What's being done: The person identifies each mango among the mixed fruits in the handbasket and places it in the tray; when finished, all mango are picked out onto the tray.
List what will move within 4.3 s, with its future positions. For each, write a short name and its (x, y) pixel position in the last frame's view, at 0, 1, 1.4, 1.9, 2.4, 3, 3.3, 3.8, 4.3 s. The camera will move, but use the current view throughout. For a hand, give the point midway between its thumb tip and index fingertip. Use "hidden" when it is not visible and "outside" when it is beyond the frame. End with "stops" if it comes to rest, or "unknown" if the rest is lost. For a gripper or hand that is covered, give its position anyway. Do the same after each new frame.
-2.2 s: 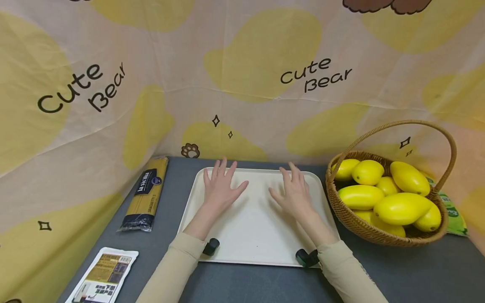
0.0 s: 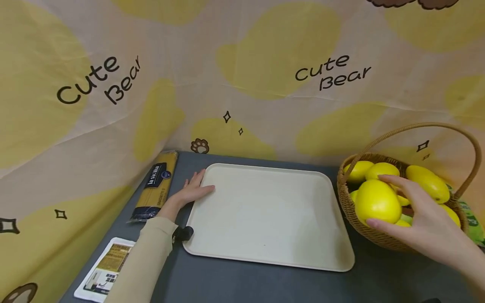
yellow mango: (378, 203) (245, 188) (232, 182) (225, 180) stops
right hand: (371, 198) (239, 185) (226, 180) (219, 178) (220, 177) (222, 174) (232, 169) (252, 173) (289, 199)

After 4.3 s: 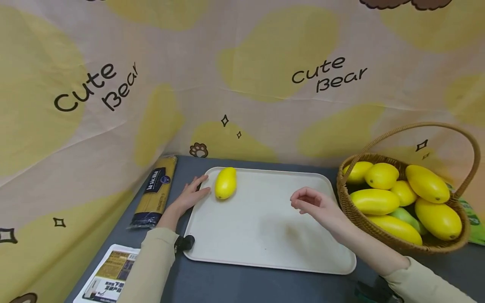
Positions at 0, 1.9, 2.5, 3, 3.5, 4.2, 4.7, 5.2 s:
yellow mango: (427, 183) hidden (426, 177) (382, 193) (307, 197) (264, 187) (258, 183) (254, 184)

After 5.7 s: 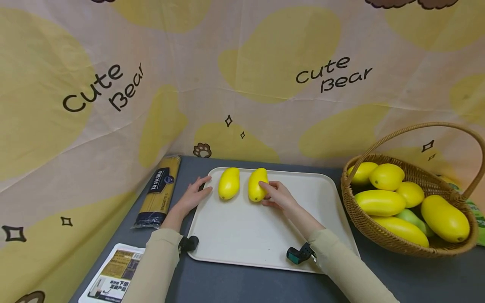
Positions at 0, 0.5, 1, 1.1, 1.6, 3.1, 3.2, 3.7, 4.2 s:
right hand: (261, 184) (262, 184) (264, 185) (264, 185) (271, 190) (381, 170) (382, 169) (379, 171) (377, 170)

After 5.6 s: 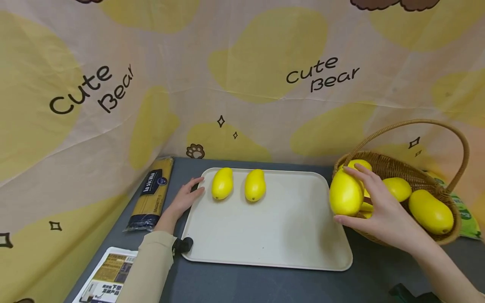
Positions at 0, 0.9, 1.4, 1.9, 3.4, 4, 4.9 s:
yellow mango: (346, 193) (290, 192) (285, 188) (283, 187) stops
right hand: (337, 193) (285, 191) (280, 187) (277, 187) (284, 189) (302, 211) (363, 197)

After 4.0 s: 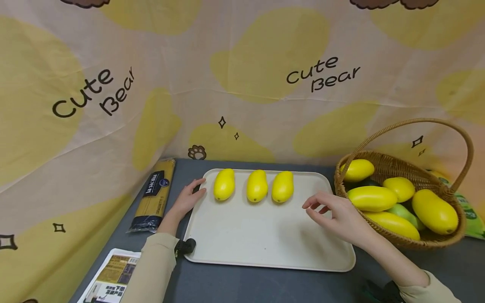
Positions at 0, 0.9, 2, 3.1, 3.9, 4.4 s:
yellow mango: (372, 199) (372, 197) hidden (309, 188) stops
right hand: (304, 212) (365, 197) unknown

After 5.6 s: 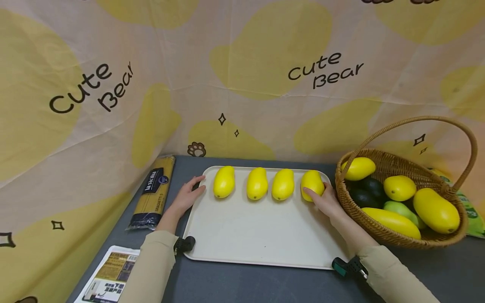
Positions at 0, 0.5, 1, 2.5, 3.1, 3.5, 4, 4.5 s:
yellow mango: (436, 210) (436, 210) (436, 210) (432, 208) (406, 193) (350, 202) (278, 224) (240, 229)
right hand: (313, 186) (314, 197) (309, 223) (429, 206) (404, 189) (350, 197) (276, 217) (237, 223)

